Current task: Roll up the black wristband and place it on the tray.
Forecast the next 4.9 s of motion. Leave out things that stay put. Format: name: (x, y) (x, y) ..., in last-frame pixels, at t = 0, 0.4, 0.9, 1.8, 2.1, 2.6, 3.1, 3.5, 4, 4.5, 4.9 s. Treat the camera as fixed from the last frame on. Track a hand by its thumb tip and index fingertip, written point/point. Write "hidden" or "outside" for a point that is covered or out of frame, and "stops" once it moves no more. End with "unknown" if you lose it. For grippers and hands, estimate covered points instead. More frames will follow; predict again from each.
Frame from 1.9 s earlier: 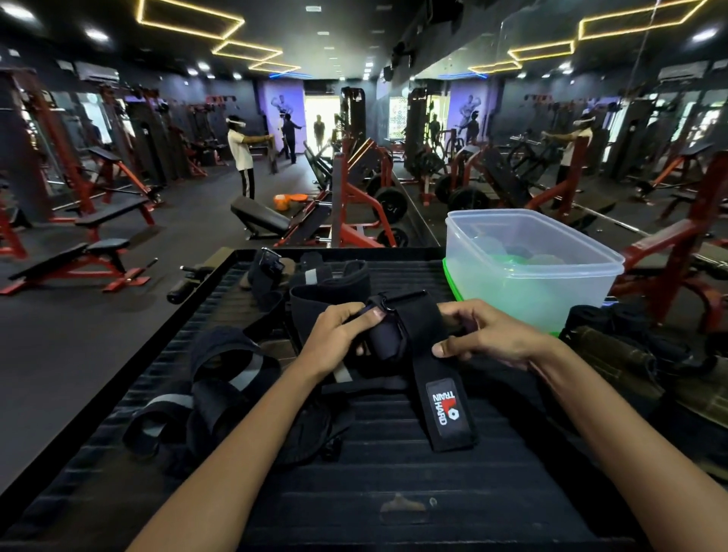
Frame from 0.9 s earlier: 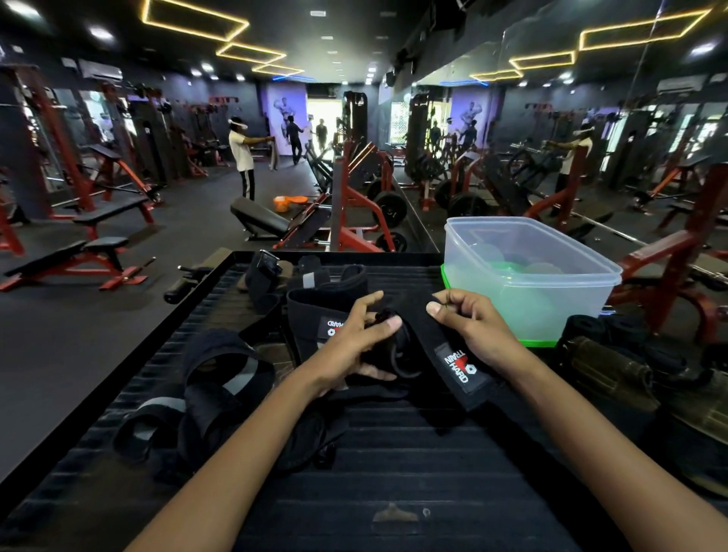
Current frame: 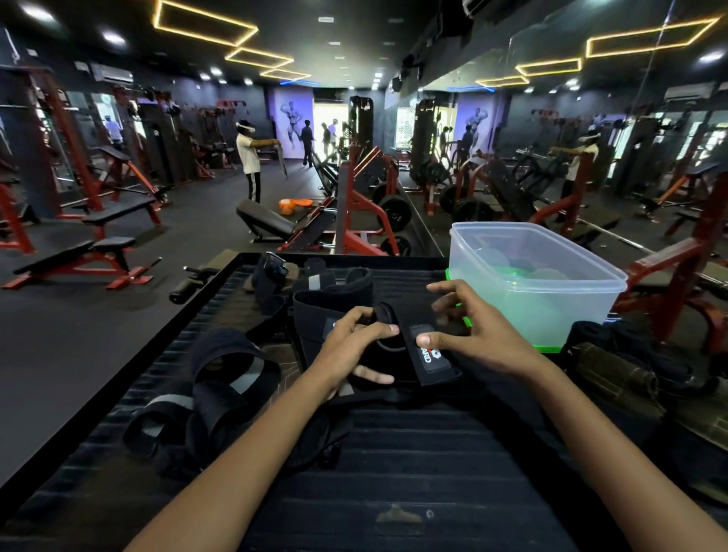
black wristband with logo: (407, 339) (402, 333) (402, 329) (407, 337) (402, 334) (389, 342) (390, 343) (397, 344) (397, 350) (401, 349) (403, 349)
left hand: (395, 327)/(392, 319) (386, 320)/(386, 314) (392, 322)/(391, 314) (398, 326)/(397, 326) (396, 326)/(397, 327) (377, 319)/(387, 327) (375, 326)/(389, 331) (381, 321)/(388, 329) (386, 324)/(394, 331) (418, 345)/(401, 336) (415, 357)/(404, 331)
right hand: (419, 339)/(428, 295) (435, 331)/(426, 291) (427, 311)/(425, 286) (435, 307)/(437, 271) (423, 308)/(432, 278) (410, 330)/(412, 305) (417, 332)/(413, 326) (407, 324)/(422, 316) (416, 337)/(428, 335) (430, 339)/(426, 339) (400, 396)/(396, 317)

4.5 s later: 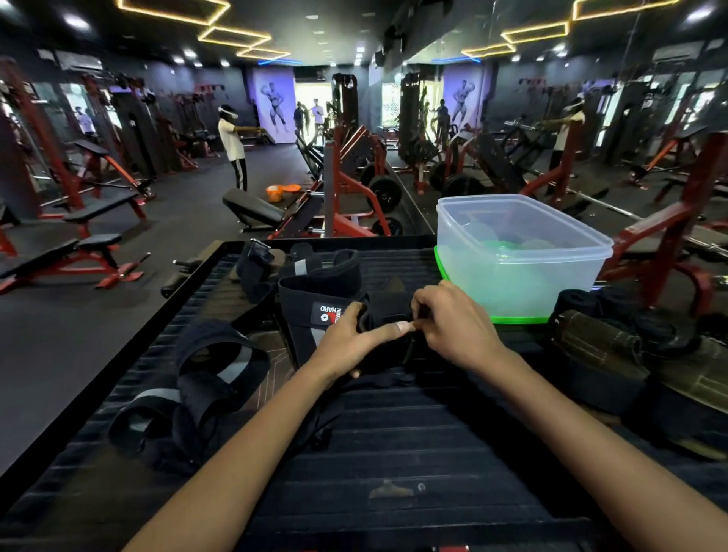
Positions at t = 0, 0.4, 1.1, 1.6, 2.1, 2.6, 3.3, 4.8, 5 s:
black wristband with logo: (389, 328) (391, 327) (418, 342) (438, 361) (495, 313) (492, 323) (482, 343) (498, 353) (491, 355)
left hand: (405, 323)/(389, 314) (402, 335)/(392, 310) (389, 348)/(416, 290) (390, 340)/(412, 309) (359, 325)/(350, 293) (350, 321)/(337, 286) (337, 310)/(336, 298) (504, 383)/(483, 339) (492, 367)/(474, 332)
right hand: (418, 316)/(414, 316) (390, 375)/(383, 296) (415, 371)/(396, 304) (437, 369)/(413, 325) (464, 337)/(504, 280) (459, 321)/(519, 303) (434, 309)/(486, 290) (492, 294)/(501, 297) (487, 305)/(499, 311)

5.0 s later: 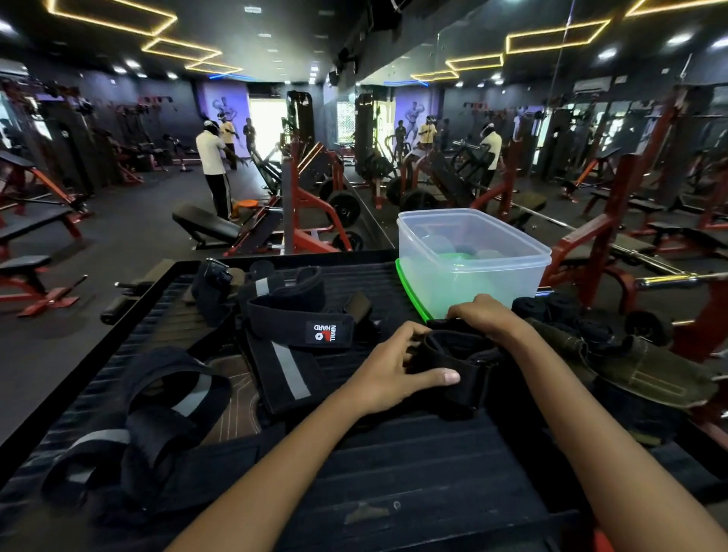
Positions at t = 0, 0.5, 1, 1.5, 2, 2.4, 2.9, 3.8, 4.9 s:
black wristband with logo: (455, 364) (438, 366) (429, 355) (420, 352) (424, 355) (460, 344) (468, 334) stops
black wristband with logo: (296, 313) (296, 313) (296, 313) (296, 313) (296, 313) (296, 313) (298, 325) (326, 325) (369, 359)
left hand: (457, 376)/(439, 343) (436, 363)/(428, 343) (430, 350)/(412, 309) (400, 315)/(386, 325) (414, 338)/(413, 326) (405, 349)/(403, 318) (305, 336)/(305, 313) (299, 265)/(321, 291) (338, 326)/(339, 319)
right hand: (448, 315)/(460, 321) (425, 329)/(436, 331) (429, 330)/(432, 323) (400, 352)/(406, 331) (415, 335)/(405, 310) (443, 325)/(457, 299) (336, 340)/(335, 297) (370, 346)/(360, 329) (351, 301)/(363, 326)

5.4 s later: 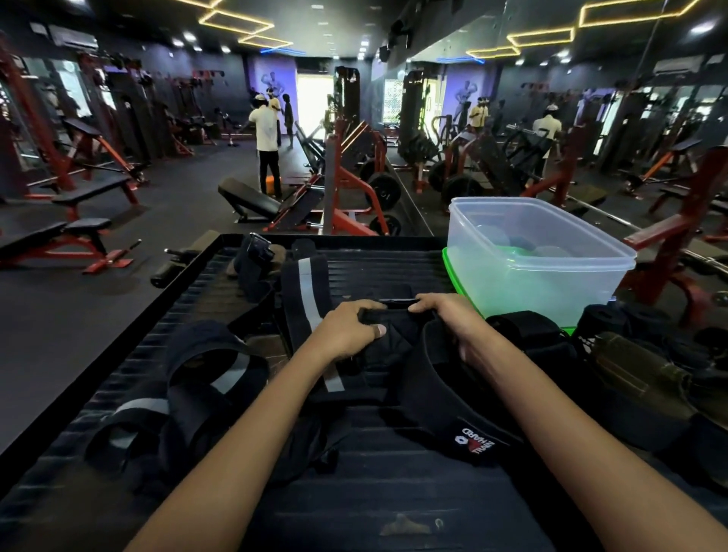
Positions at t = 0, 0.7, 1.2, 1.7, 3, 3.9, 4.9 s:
black wristband with logo: (421, 362) (424, 354) (413, 351) (413, 365) (410, 352) (392, 329) (417, 353)
left hand: (384, 325)/(387, 307) (370, 326)/(377, 300) (371, 301)/(389, 300) (383, 297)/(396, 296) (392, 283)/(399, 305) (370, 315)/(390, 315) (374, 285)/(391, 304)
right hand: (412, 312)/(406, 306) (422, 307)/(418, 288) (417, 297)/(400, 300) (406, 322)/(400, 294) (411, 282)/(398, 272) (392, 329)/(393, 323) (442, 344)/(423, 344)

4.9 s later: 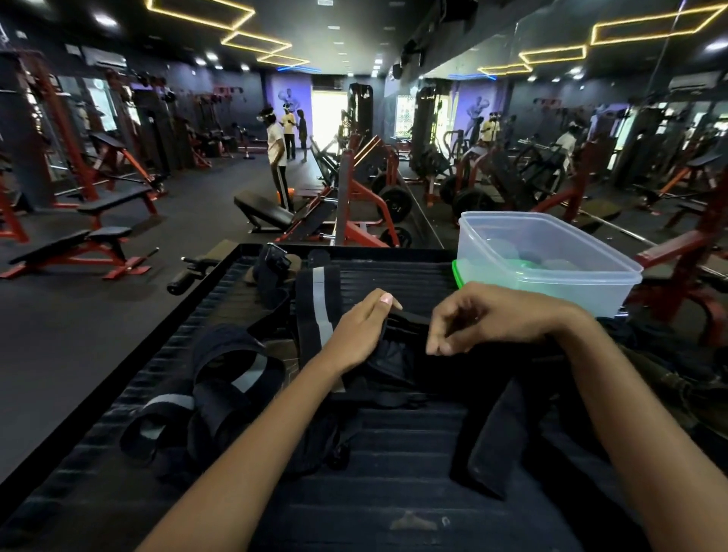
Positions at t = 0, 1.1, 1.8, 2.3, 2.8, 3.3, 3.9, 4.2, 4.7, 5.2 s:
black wristband with logo: (427, 359) (437, 342) (441, 342) (427, 343) (408, 339) (398, 339) (409, 313) (412, 310) (397, 310) (379, 274)
left hand: (386, 294)/(402, 312) (409, 362)/(423, 302) (415, 350)/(424, 294) (415, 351)/(420, 287) (408, 354)/(415, 292) (418, 356)/(421, 326) (427, 345)/(419, 296) (406, 351)/(392, 317) (382, 334)/(364, 305) (364, 285)/(346, 262)
right hand: (451, 350)/(433, 350) (417, 313)/(441, 317) (422, 320)/(447, 319) (407, 316)/(422, 322) (396, 306)/(415, 299) (384, 297)/(416, 306) (416, 266)/(426, 291) (475, 226)/(469, 260) (482, 258)/(475, 272) (437, 276)/(433, 287)

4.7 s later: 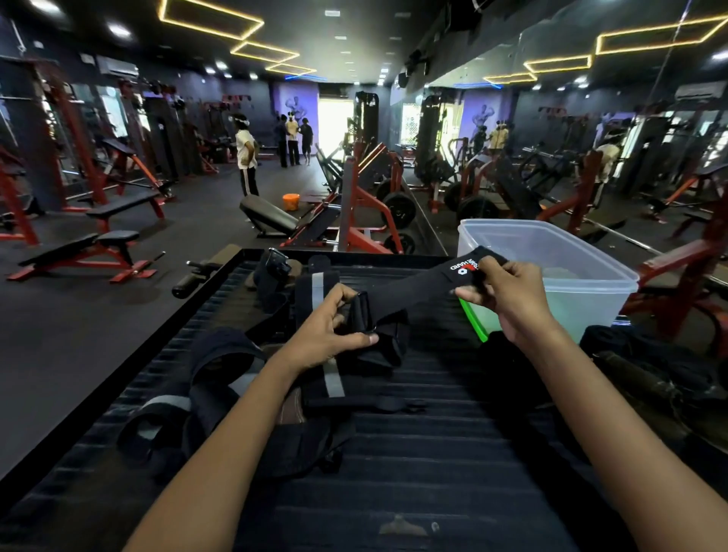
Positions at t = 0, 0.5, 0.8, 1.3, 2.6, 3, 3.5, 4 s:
black wristband with logo: (392, 316) (375, 281) (383, 286) (414, 310) (509, 401) (515, 401) (522, 400) (560, 414)
flat black wrap with grey stripe: (321, 324) (321, 324) (321, 324) (321, 324) (321, 324) (321, 324) (321, 324) (317, 341)
looped black wrap with grey stripe: (202, 392) (202, 392) (202, 392) (202, 392) (202, 392) (202, 392) (202, 392) (227, 388)
left hand: (377, 340)/(360, 311) (359, 291)/(342, 268) (379, 299)/(363, 270) (408, 349)/(395, 292) (528, 503)/(523, 390) (559, 511)/(543, 394) (513, 453)/(499, 367) (280, 415)/(275, 365)
right hand: (476, 265)/(469, 279) (431, 283)/(428, 294) (416, 306)/(408, 304) (429, 281)/(402, 299) (521, 486)/(549, 402) (532, 472)/(558, 381) (529, 444)/(540, 374) (314, 377)/(330, 333)

